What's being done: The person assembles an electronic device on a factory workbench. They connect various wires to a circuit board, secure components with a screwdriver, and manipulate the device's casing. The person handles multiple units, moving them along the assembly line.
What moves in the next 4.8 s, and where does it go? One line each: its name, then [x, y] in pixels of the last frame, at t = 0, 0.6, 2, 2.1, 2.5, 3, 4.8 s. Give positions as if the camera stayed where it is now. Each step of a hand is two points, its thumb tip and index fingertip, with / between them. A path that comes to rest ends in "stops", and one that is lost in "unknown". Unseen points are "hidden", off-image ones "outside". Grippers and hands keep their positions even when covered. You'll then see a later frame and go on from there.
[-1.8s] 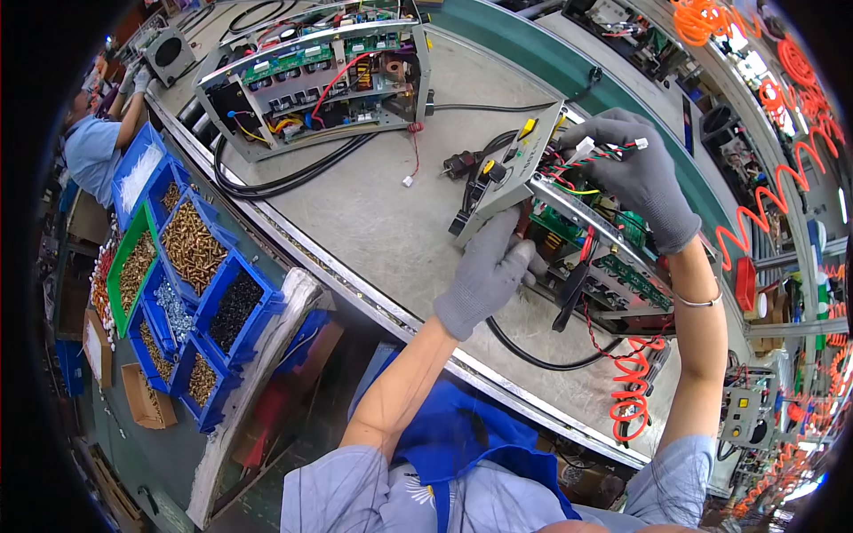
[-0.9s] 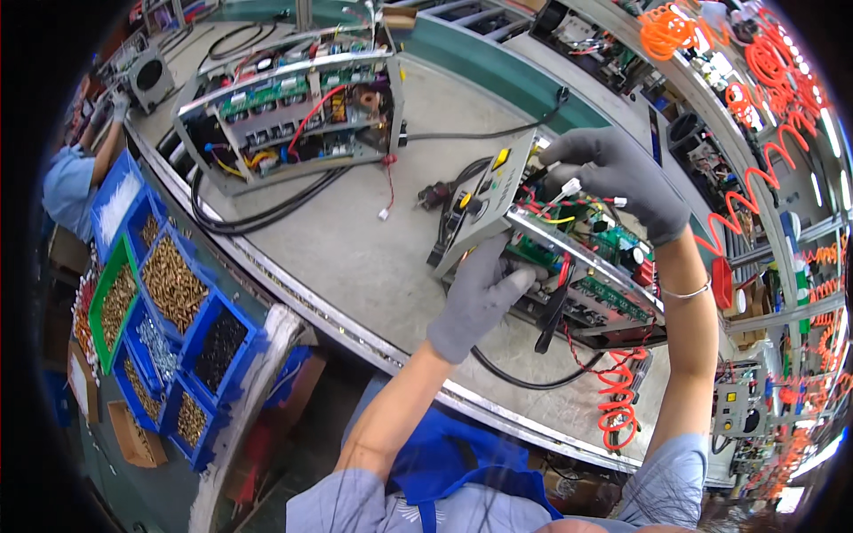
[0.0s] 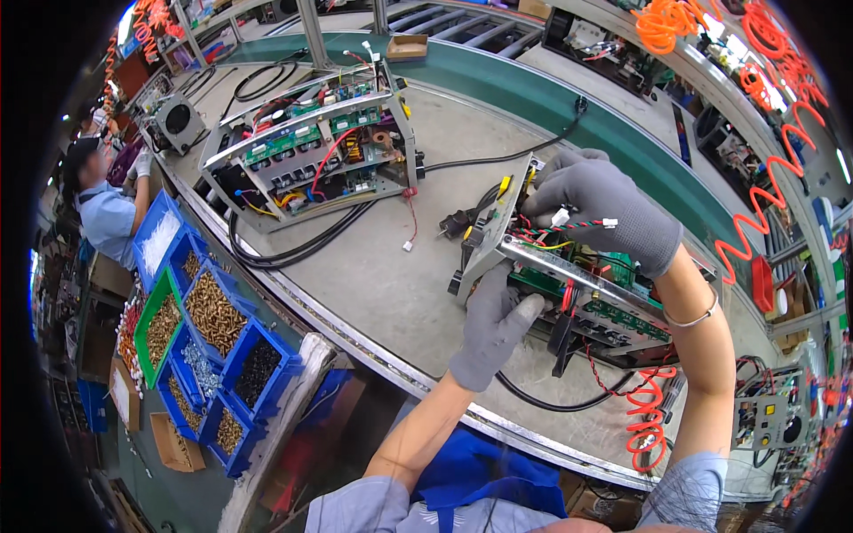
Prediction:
thin red lead with white connector: hidden hidden hidden hidden [487, 277] [478, 264] [486, 258]
left hand: [538, 298]/[524, 251] [548, 303]/[528, 246] [509, 326]/[490, 273] [511, 324]/[498, 278] [474, 307]/[485, 283] [470, 273]/[495, 203] [489, 267]/[512, 223]
right hand: [550, 229]/[535, 218] [546, 231]/[527, 218] [577, 295]/[568, 267] [539, 357]/[529, 336] [490, 308]/[469, 289] [483, 280]/[460, 272] [487, 268]/[472, 258]

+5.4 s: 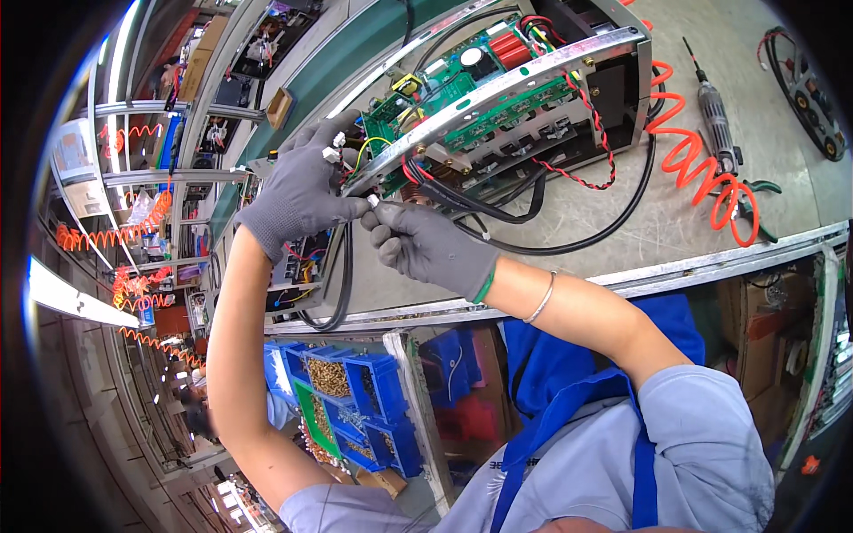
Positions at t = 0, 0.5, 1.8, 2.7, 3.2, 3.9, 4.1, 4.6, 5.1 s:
thin red lead with white connector: [373, 201] [373, 197] [377, 205] [421, 210] [430, 216] [433, 214] [437, 211] stops
twisted multicolor wires with white connector: [339, 139] [339, 139] [340, 135] [329, 80] [357, 118] hidden hidden hidden hidden
left hand: [361, 206]/[354, 131] [361, 202]/[359, 119] [363, 181]/[357, 141] [336, 84]/[340, 82] [353, 123]/[360, 120] [353, 154]/[360, 149] [357, 152]/[357, 146] [358, 150]/[358, 147] [366, 147]/[362, 139]
right hand: [378, 202]/[364, 208] [380, 200]/[370, 204] [381, 204]/[368, 215] [431, 205]/[423, 214] [441, 214]/[429, 224] [442, 213]/[433, 224] [442, 206]/[434, 218] stops

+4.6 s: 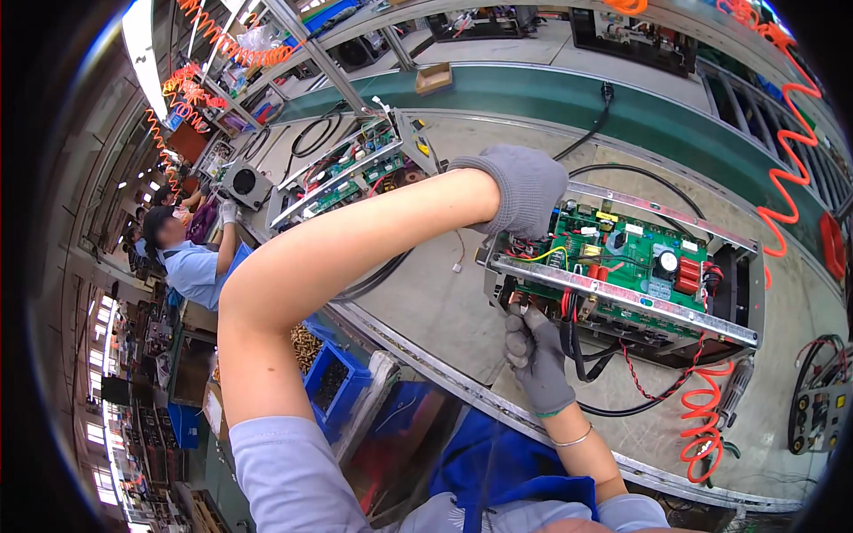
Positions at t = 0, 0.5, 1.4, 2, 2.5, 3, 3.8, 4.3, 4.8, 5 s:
thin red lead with white connector: [522, 308] [522, 307] [524, 307] [513, 302] [505, 304] [530, 305] [533, 304] [534, 307] [538, 298] [529, 295]
left hand: [525, 225]/[521, 216] [532, 228]/[530, 214] [524, 229]/[531, 221] [540, 213]/[551, 209] [540, 186]/[544, 188] [528, 207]/[530, 201] [533, 223]/[532, 204] [531, 222]/[530, 207] [538, 217]/[536, 198] [540, 206]/[540, 190]
right hand: [534, 309]/[512, 308] [532, 310]/[512, 308] [533, 308]/[515, 307] [523, 301]/[508, 306] [522, 305]/[504, 308] [539, 305]/[522, 303] [543, 306]/[525, 304] [543, 309]/[526, 306] [549, 301]/[531, 298] [541, 295]/[528, 295]

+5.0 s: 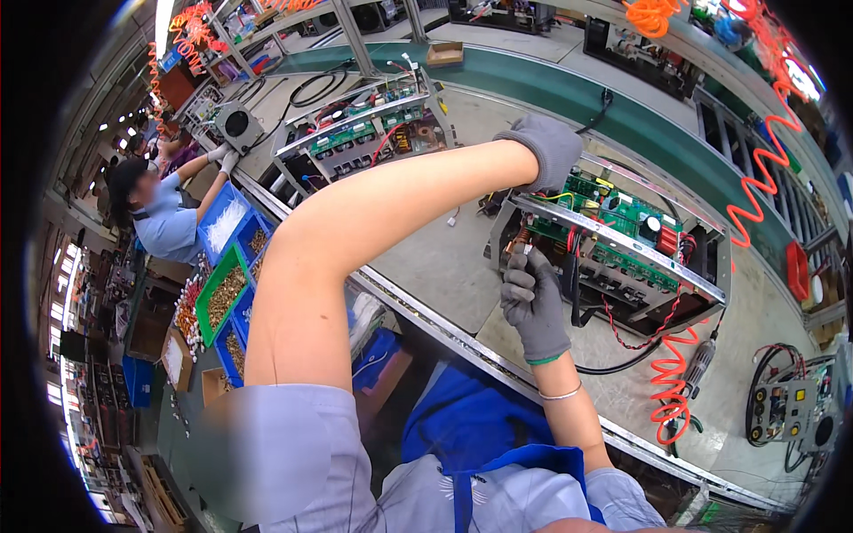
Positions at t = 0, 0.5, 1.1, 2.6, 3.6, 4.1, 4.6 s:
left hand: [550, 170]/[550, 159] [506, 246]/[505, 240] [518, 230]/[529, 237] [536, 214]/[545, 234] [542, 214]/[545, 225] [542, 215]/[545, 230] [543, 218]/[538, 238]
right hand: [536, 250]/[526, 247] [523, 254]/[521, 250] [544, 293]/[538, 271] [544, 190]/[551, 187] [559, 182]/[560, 184] [567, 183]/[556, 177] [565, 193]/[554, 189]

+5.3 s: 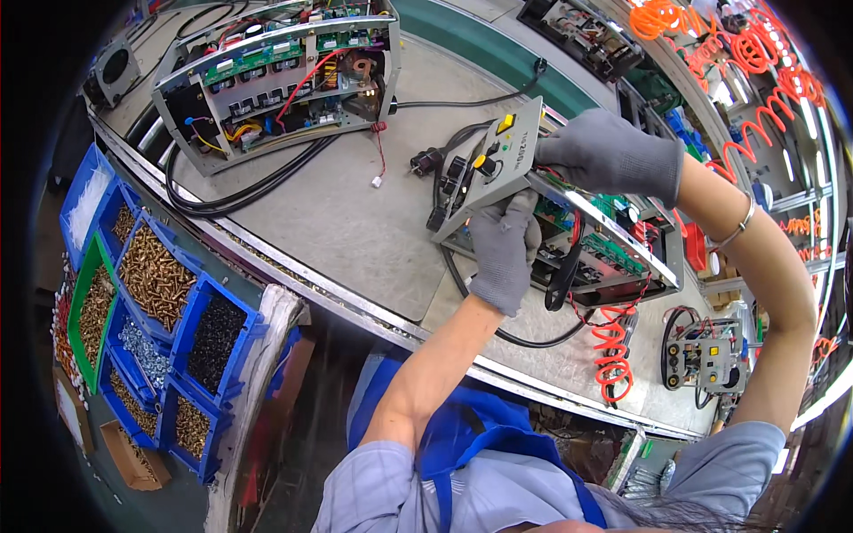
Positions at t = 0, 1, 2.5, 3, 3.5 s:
left hand: [526, 189]/[532, 215] [527, 192]/[532, 205] [529, 192]/[533, 218] [529, 196]/[535, 202] [536, 213]/[540, 214]
right hand: [567, 166]/[543, 161] [559, 168]/[534, 171] [562, 176]/[536, 162] [547, 183]/[536, 184] [566, 171]/[539, 167]

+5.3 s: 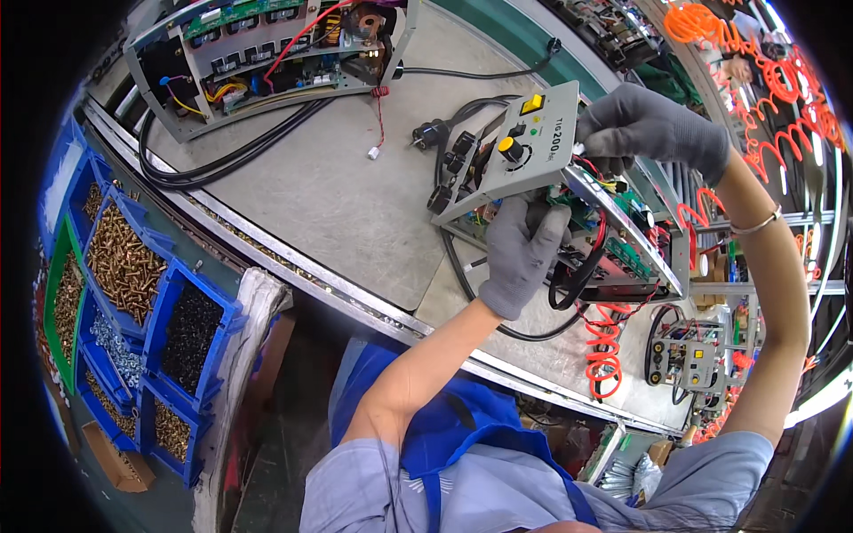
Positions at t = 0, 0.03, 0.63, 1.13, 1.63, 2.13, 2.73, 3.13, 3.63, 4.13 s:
left hand: [568, 212]/[553, 193] [569, 212]/[554, 194] [581, 212]/[559, 191] [580, 220]/[573, 197] [575, 226]/[565, 190] [580, 229]/[562, 185] [560, 206]/[556, 216] [563, 211]/[561, 220] [562, 214]/[558, 232] [559, 213]/[557, 233]
right hand: [588, 150]/[578, 153] [589, 147]/[578, 151] [590, 151]/[588, 160] [605, 158]/[600, 156] [599, 143]/[588, 150] [594, 166]/[581, 157] [588, 173]/[596, 167] [593, 177]/[590, 172] [594, 183]/[575, 173] [589, 182]/[573, 176]

